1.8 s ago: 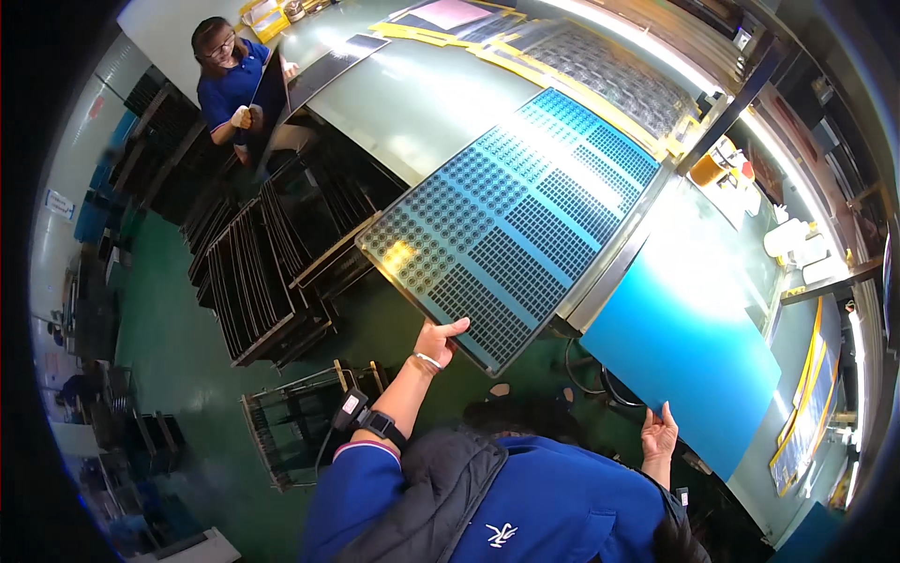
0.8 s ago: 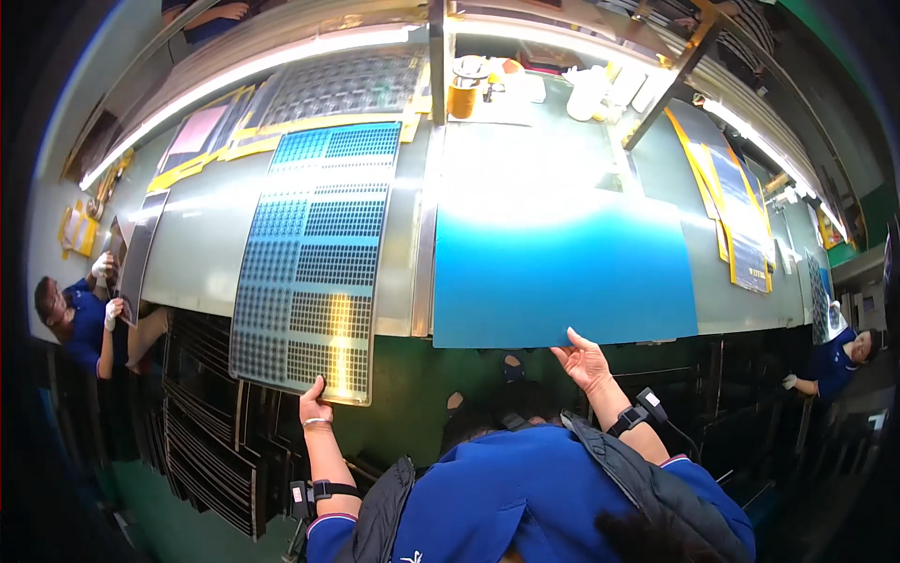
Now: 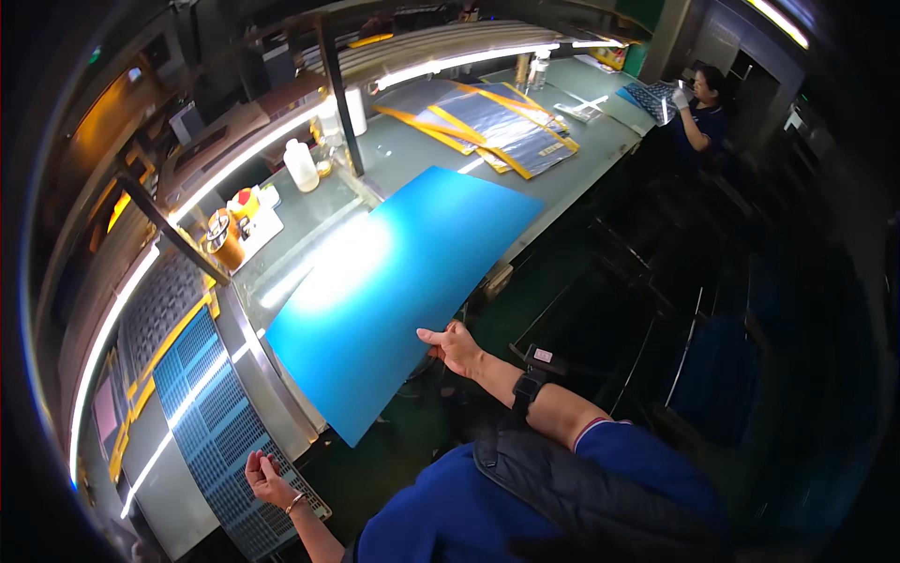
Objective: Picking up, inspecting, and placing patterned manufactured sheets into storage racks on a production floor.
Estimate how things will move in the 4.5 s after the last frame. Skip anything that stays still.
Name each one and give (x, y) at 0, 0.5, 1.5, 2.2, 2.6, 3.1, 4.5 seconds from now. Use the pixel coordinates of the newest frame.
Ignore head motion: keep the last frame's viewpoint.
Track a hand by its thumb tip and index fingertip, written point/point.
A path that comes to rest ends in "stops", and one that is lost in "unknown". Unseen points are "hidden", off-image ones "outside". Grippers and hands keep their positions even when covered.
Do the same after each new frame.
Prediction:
large blue panel: (394, 289) (364, 167) (352, 311) stops
transparent film with black pattern: (218, 429) (218, 429) (218, 429) (218, 429) (227, 454) (174, 441) (355, 337)
left hand: (258, 459)/(251, 453) (251, 396)/(236, 386) (293, 422)/(294, 425) (350, 511)/(329, 501) (316, 517)/(309, 514) (283, 456)/(266, 454) (276, 435)/(263, 408)
right hand: (420, 329)/(417, 323) (508, 202)/(511, 202) unknown

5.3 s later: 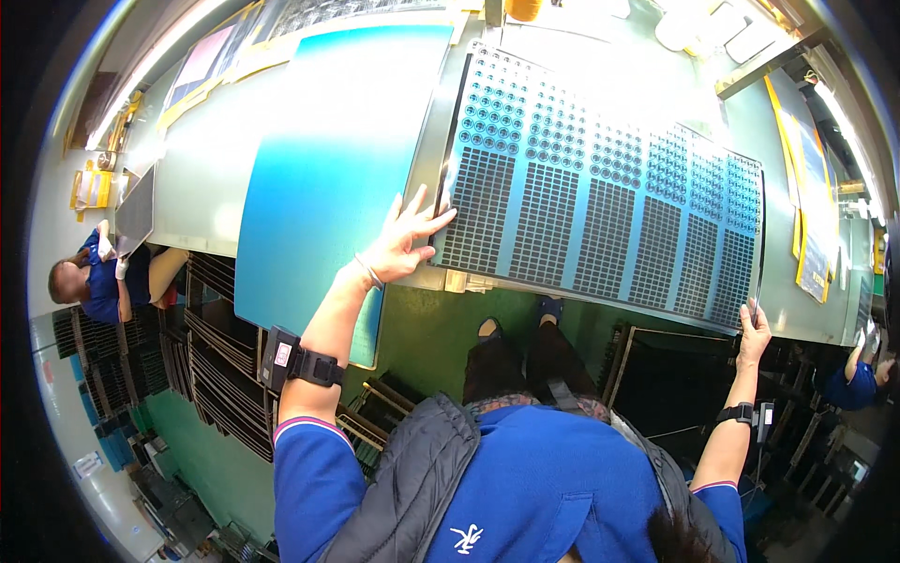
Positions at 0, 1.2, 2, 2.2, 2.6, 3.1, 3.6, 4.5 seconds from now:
transparent film with black pattern: (607, 194) (614, 189) (594, 209) (593, 209) (586, 213) (583, 210) (608, 215) (596, 221)
left hand: (429, 253)/(458, 213) (430, 249)/(462, 208) (409, 261)/(438, 220) (408, 262)/(437, 222) unknown
right hand: (744, 308)/(750, 298) (754, 310)/(756, 300) (742, 191)/(746, 179) (742, 192)/(745, 183) (742, 193)/(744, 185) (734, 188)/(736, 182) (739, 197)/(749, 185) (725, 333)/(751, 288)

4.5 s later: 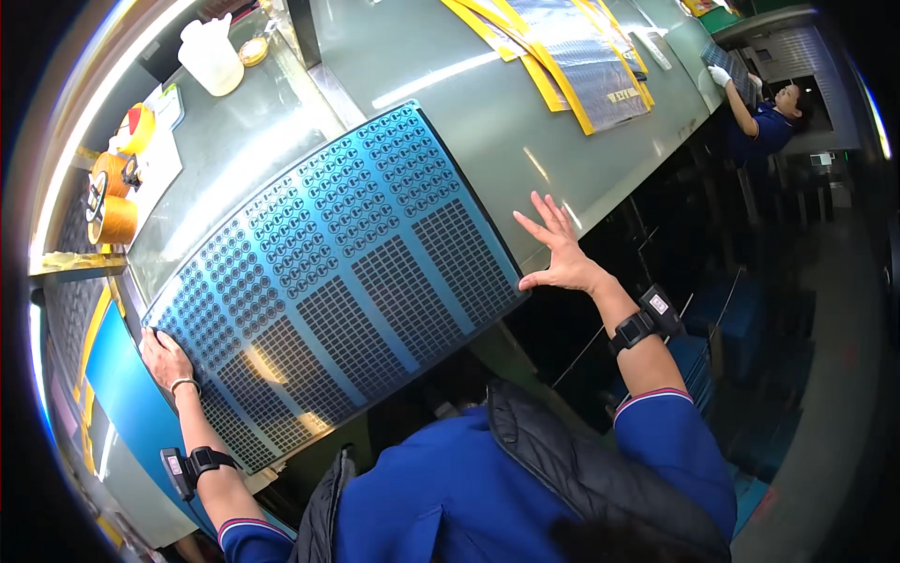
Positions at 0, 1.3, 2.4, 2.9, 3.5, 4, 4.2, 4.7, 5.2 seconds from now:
large blue panel: (134, 408) (134, 408) (134, 408) (134, 408) (180, 448) (187, 553) (229, 498) (231, 463) (224, 481)
large blue panel: (337, 281) (318, 319) (304, 390) (178, 397) (261, 340) (269, 414) stops
transparent film with black pattern: (337, 281) (317, 320) (308, 375) hidden hidden hidden hidden hidden hidden
transparent film with black pattern: hidden hidden hidden hidden hidden outside (239, 542) (235, 492) (231, 515)
left hand: (158, 332)/(146, 327) (223, 442)/(197, 436) (244, 474)/(245, 465) (222, 447)/(225, 450) (293, 523)/(269, 516) outside outside (330, 542)/(301, 534) (306, 511)/(297, 505)
right hand: (520, 291)/(515, 215) (499, 252)/(506, 205) (431, 398)/(405, 399) (141, 176)/(136, 100) (349, 338)/(332, 302) (294, 482)/(278, 458) (284, 493)/(287, 520) (284, 476)/(287, 485) (273, 488)/(281, 506)

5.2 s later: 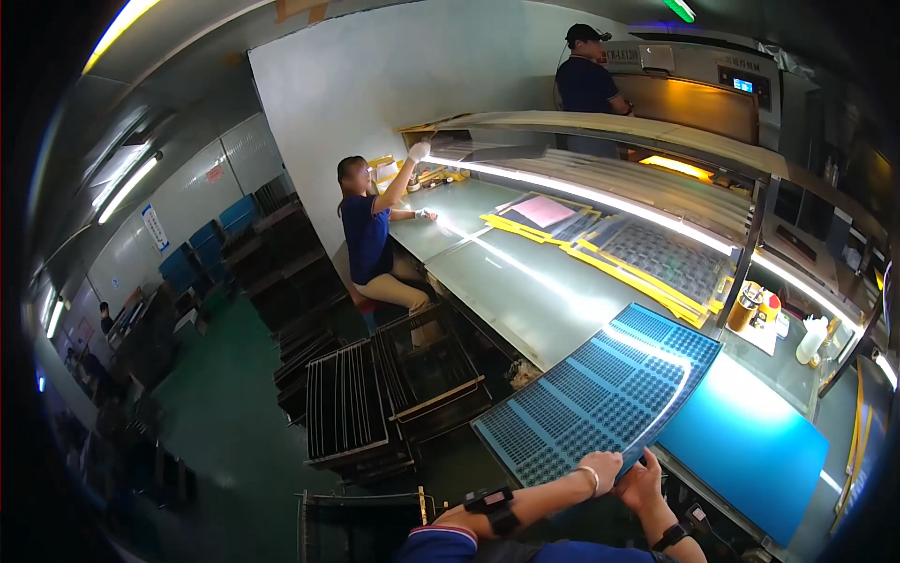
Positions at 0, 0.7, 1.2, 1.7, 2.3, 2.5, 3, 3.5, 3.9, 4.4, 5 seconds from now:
large blue panel: (602, 401) (769, 487) hidden hidden hidden hidden hidden hidden hidden hidden hidden
transparent film with black pattern: (602, 401) (613, 405) (579, 386) (629, 418) (660, 442) (667, 444) (685, 453) (699, 458) (705, 462) (739, 345) (702, 475)
left hand: (612, 473)/(609, 466) (521, 396)/(524, 395) (517, 389)/(518, 395) (627, 402)/(618, 397) (677, 416)/(669, 407) (684, 420)/(676, 410) (704, 429)/(698, 419) (716, 433)/(711, 425) (722, 437)/(717, 427) (656, 444)/(650, 429) (595, 471)/(596, 438)
right hand: (647, 447)/(619, 452) (785, 548)/(797, 528) unknown

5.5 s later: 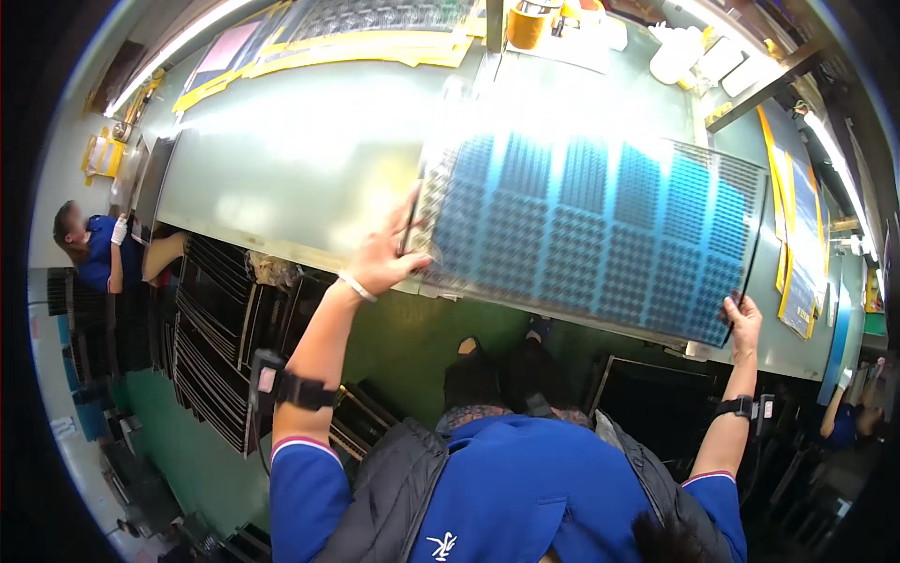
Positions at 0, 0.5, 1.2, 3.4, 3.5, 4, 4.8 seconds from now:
transparent film with black pattern: (588, 232) (592, 216) (591, 214) (594, 232) (603, 239) (611, 236) (597, 222)
left hand: (427, 254)/(418, 188) (435, 259)/(454, 224) (422, 260)/(452, 227) (491, 122)/(477, 95) (498, 122)/(486, 96) (470, 107)/(461, 87) (472, 120)/(453, 91)
right hand: (728, 299)/(730, 292) (737, 300)/(741, 294) (735, 301)/(739, 295) (724, 218)/(737, 207) (727, 222)/(742, 214) (708, 349)/(735, 314) (720, 220)/(738, 211)

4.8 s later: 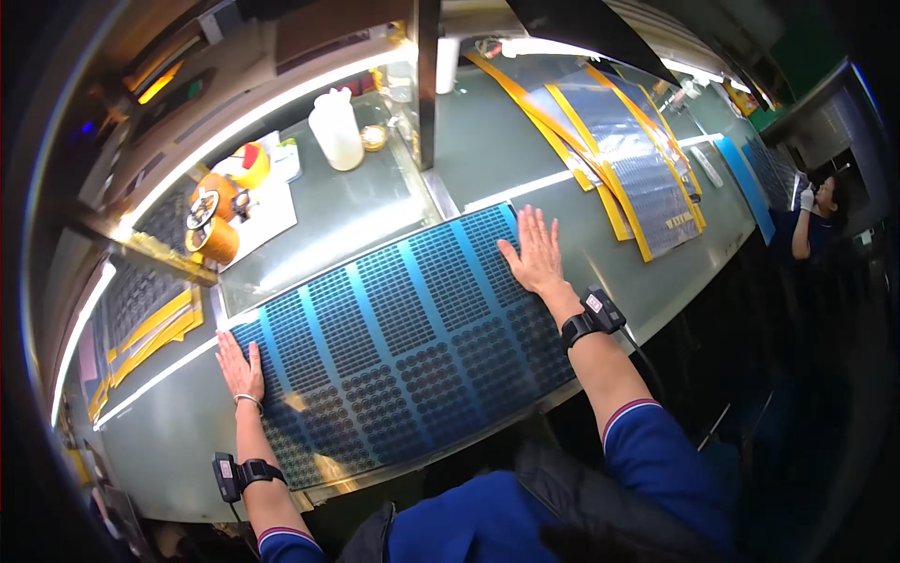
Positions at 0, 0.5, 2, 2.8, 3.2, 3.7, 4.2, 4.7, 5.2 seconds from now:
large blue panel: (397, 345) (397, 345) outside hidden hidden hidden hidden hidden hidden
transparent film with black pattern: (397, 345) (397, 345) outside hidden hidden hidden hidden hidden hidden
small blue grid-patterned panel: hidden hidden hidden (599, 29) (513, 352) (257, 540) (216, 470) stops
left hand: (249, 345)/(223, 331) (317, 484)/(283, 467) (281, 498)/(271, 453) (322, 482)/(316, 457) (429, 471)/(439, 449) (286, 562)/(279, 549) outside outside outside
right hand: (501, 244)/(519, 211) (561, 383)/(579, 339) (655, 72)/(654, 61) (607, 80)/(605, 74) (551, 441)/(541, 429) outside (256, 454)/(233, 443) (336, 375)/(331, 349) (347, 425)/(345, 406)

